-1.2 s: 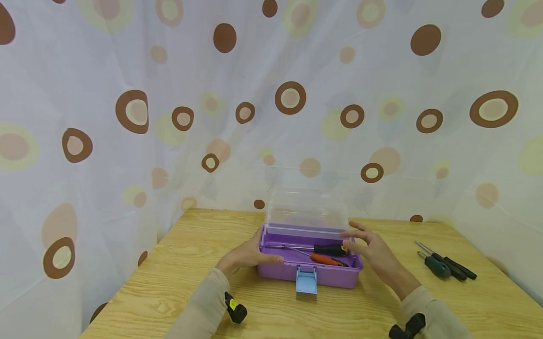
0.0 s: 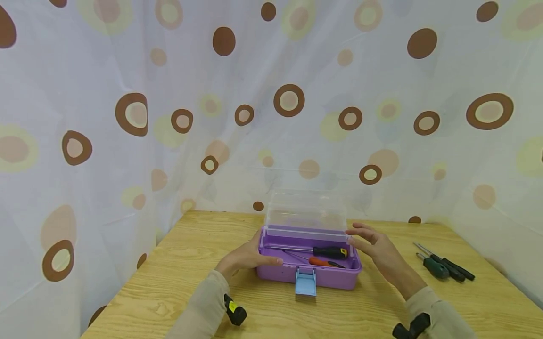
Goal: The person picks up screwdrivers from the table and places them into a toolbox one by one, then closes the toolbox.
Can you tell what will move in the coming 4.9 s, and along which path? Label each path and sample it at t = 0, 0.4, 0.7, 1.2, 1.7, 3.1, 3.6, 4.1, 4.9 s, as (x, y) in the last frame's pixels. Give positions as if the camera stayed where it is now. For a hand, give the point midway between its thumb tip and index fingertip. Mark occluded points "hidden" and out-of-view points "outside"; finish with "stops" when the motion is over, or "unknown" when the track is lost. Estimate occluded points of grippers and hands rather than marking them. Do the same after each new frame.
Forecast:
right hand: (351, 233) (355, 232) (359, 231) (369, 230) (375, 231) (410, 236) (418, 238) (425, 240) (434, 256)

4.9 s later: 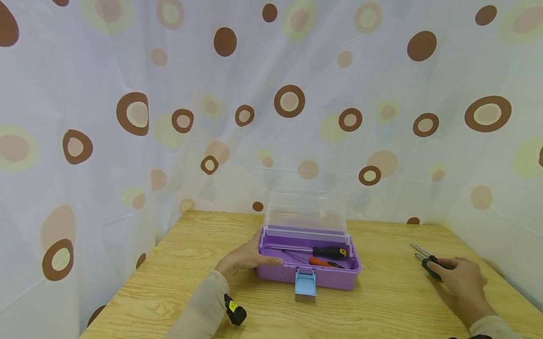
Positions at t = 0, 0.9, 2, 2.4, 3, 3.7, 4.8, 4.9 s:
stubby green screwdriver: (430, 266) (433, 266) (433, 261) (433, 253) (421, 247) (399, 242) (362, 244) (359, 246)
right hand: (433, 257) (434, 266) (436, 262) (439, 253) (429, 244) (408, 239) (369, 241) (364, 242)

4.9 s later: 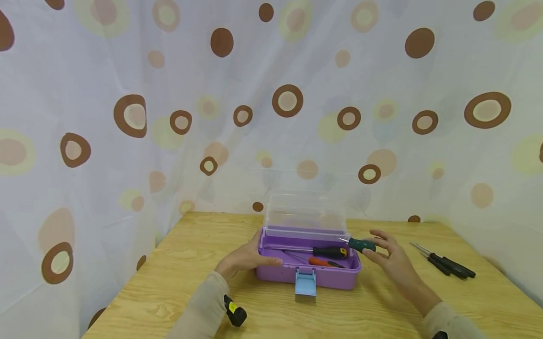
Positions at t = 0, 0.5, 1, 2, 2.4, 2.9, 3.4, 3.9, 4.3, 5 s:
stubby green screwdriver: (359, 245) (343, 246) (346, 260) stops
right hand: (365, 241) (351, 243) (356, 237) (361, 235) (363, 235) (372, 232) (397, 231) (416, 231) (423, 233) (433, 237)

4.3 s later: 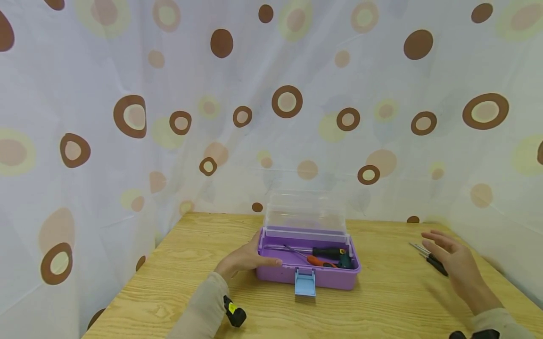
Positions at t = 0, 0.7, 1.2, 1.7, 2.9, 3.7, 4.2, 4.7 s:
right hand: (422, 233) (432, 238) (439, 244) (440, 253) (440, 265) (447, 265) (448, 259) (445, 254)

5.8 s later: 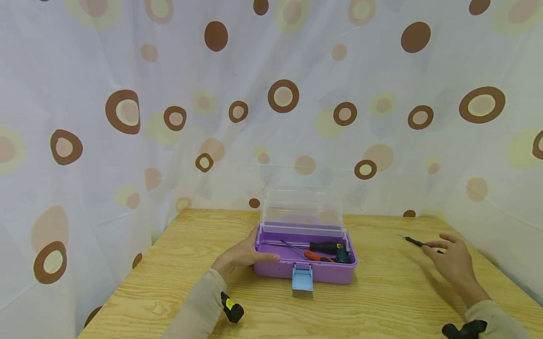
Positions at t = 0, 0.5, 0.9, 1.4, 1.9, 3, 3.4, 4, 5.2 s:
small thin black screwdriver: (417, 243) (408, 240) (401, 238) (393, 236) (385, 233) (365, 225) (361, 225) (353, 224) (339, 224)
right hand: (425, 242) (415, 239) (409, 237) (400, 234) (392, 231) (373, 225) (368, 224) (361, 223) (348, 223)

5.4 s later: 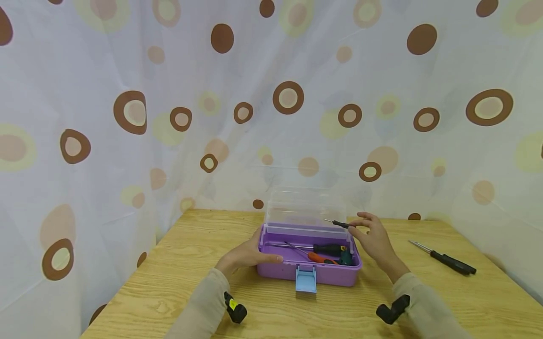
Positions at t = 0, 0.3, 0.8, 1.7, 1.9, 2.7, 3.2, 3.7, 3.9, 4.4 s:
small thin black screwdriver: (342, 225) (338, 223) (330, 220) (327, 228) stops
right hand: (352, 224) (349, 223) (341, 219) (342, 218) (343, 218) (358, 219) (376, 220) (385, 221) (389, 222) (399, 225)

